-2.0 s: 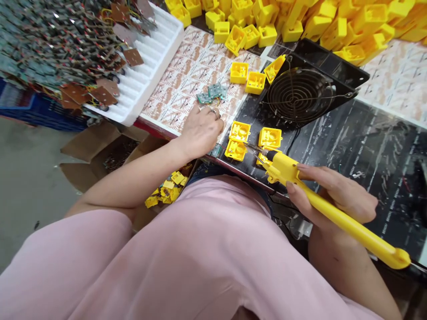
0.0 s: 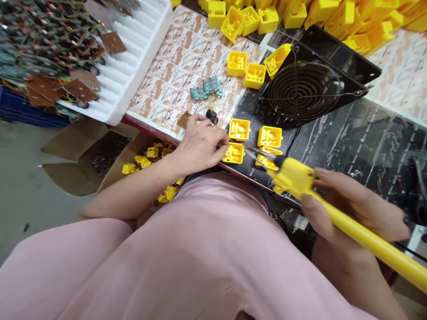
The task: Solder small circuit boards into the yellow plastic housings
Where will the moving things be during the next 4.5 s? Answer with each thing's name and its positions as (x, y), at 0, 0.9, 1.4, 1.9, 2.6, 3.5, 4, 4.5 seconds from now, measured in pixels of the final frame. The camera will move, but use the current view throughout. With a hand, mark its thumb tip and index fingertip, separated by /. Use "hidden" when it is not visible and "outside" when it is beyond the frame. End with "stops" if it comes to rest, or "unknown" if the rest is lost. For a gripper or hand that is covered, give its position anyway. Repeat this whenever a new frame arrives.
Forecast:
yellow soldering gun: (324, 206) (307, 198) (324, 197) (319, 176) (254, 119) (283, 150) (368, 181) (371, 169)
yellow plastic housing: (240, 130) (240, 130) (240, 130) (240, 130) (239, 133) (231, 134) stops
small green circuit board: (198, 92) (198, 92) (198, 92) (198, 92) hidden (187, 132) hidden hidden
left hand: (224, 142)/(223, 148) (223, 142)/(219, 147) (223, 142)/(218, 147) (181, 90)/(189, 90) (207, 99)/(216, 92) (195, 136)/(198, 132) (202, 131)/(204, 136) (200, 129)/(197, 133)
right hand: (289, 194)/(312, 171) (279, 185)/(278, 189) (293, 183)/(296, 182) (278, 174)/(292, 142) (235, 141)/(233, 124) (249, 146)/(247, 141) (364, 165)/(382, 143) (411, 163)/(358, 131)

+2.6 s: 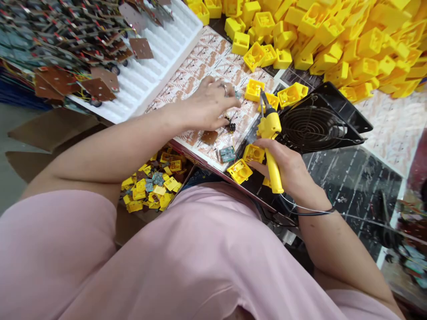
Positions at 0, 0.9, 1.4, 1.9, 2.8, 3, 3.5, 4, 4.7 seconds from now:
yellow soldering gun: (270, 145) (300, 180) (368, 215) (365, 203) (317, 210) (310, 207) (304, 207) (323, 208) (323, 210)
left hand: (225, 117)/(233, 111) (213, 152)/(213, 147) (217, 147)/(217, 150) (217, 145)/(211, 147) (234, 148)/(229, 151) (235, 147)/(230, 148) (236, 147)/(228, 149) (236, 148)/(229, 150) (233, 144)/(234, 145)
right hand: (249, 160)/(249, 145) (266, 170)/(269, 166) (365, 202)/(378, 186) (394, 203)/(357, 171) (289, 191)/(303, 193) (279, 191)/(295, 197) (275, 190)/(290, 198) (293, 188)/(322, 177) (293, 189)/(308, 187)

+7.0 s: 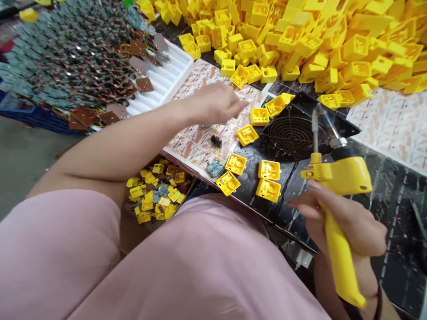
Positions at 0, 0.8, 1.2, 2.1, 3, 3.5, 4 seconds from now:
yellow soldering gun: (335, 213) (248, 134) (251, 129) (354, 201) (288, 194) (295, 196) (306, 197)
yellow plastic housing: (247, 135) (237, 138) (238, 135) (239, 150) stops
left hand: (245, 106)/(229, 119) (200, 151)/(201, 140) (202, 143)/(204, 145) (226, 147)/(226, 149) (223, 147)/(223, 150) (225, 148)/(225, 149) (227, 151)/(227, 146)
right hand: (290, 201)/(293, 183) (229, 148)/(229, 132) (231, 141)/(235, 126) (357, 199)/(346, 163) (259, 184)/(270, 187) (267, 185)/(277, 186) (275, 185)/(289, 174)

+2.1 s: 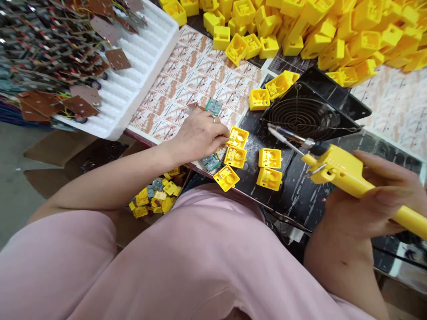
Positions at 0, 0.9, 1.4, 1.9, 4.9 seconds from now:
yellow soldering gun: (364, 188) (294, 184) (302, 185) (311, 186) hidden
left hand: (223, 135)/(223, 138) (220, 136)/(220, 138) (222, 137)/(222, 137) (225, 139)/(224, 135) (210, 95)/(214, 97)
right hand: (370, 187)/(356, 149) (263, 175)/(275, 178) (271, 176)/(282, 176) (278, 174)/(295, 162) unknown

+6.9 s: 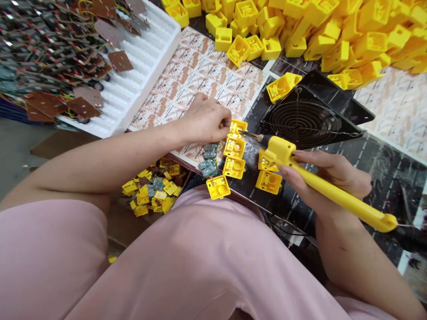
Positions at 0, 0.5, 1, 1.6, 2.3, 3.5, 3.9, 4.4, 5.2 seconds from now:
yellow soldering gun: (307, 176) (299, 171) (313, 175) (312, 172) (307, 169) hidden (274, 158) (275, 150) (272, 168)
yellow plastic housing: (267, 162) (267, 162) (267, 162) (267, 162) (267, 162) (267, 162) (267, 162) (261, 161) (252, 176)
small green circuit board: hidden hidden hidden hidden hidden hidden (212, 113) (208, 110) (212, 133)
left hand: (226, 129)/(225, 131) (226, 130)/(224, 130) (226, 131)/(224, 130) (225, 131)/(223, 130) (224, 121)/(229, 121) (227, 123)/(229, 123) (202, 114)/(213, 109) (205, 114)/(212, 103) (201, 171)/(205, 175)
right hand: (277, 169)/(291, 155) (266, 164)/(277, 166) (273, 162)/(280, 167) (277, 166)/(289, 164) (277, 156)/(294, 132) unknown

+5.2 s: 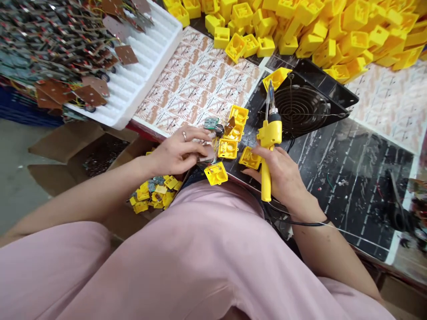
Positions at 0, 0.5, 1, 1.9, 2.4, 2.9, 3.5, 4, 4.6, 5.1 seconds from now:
yellow soldering gun: (268, 151) (264, 161) (244, 147) (267, 146) (265, 151) (369, 225) (339, 218) (330, 215) (300, 206) hidden
yellow plastic housing: (216, 173) (216, 173) (225, 155) (232, 154) (232, 154) (232, 154) (232, 154) (232, 154) hidden hidden
left hand: (202, 156)/(206, 161) (217, 148)/(211, 141) (212, 124)/(212, 125) (199, 112)/(204, 115) (219, 127)/(220, 131) (232, 142)/(233, 146) (238, 141)/(234, 147) (240, 141)/(237, 147) (240, 143)/(232, 148) (243, 144)/(231, 148)
right hand: (244, 168)/(247, 151) (231, 185)/(240, 160) (222, 161)/(224, 147) (248, 161)/(247, 147) (244, 164)/(246, 147) (346, 223)/(371, 176) (306, 196)/(349, 184) (304, 196)/(330, 185) (277, 189)/(289, 197) unknown

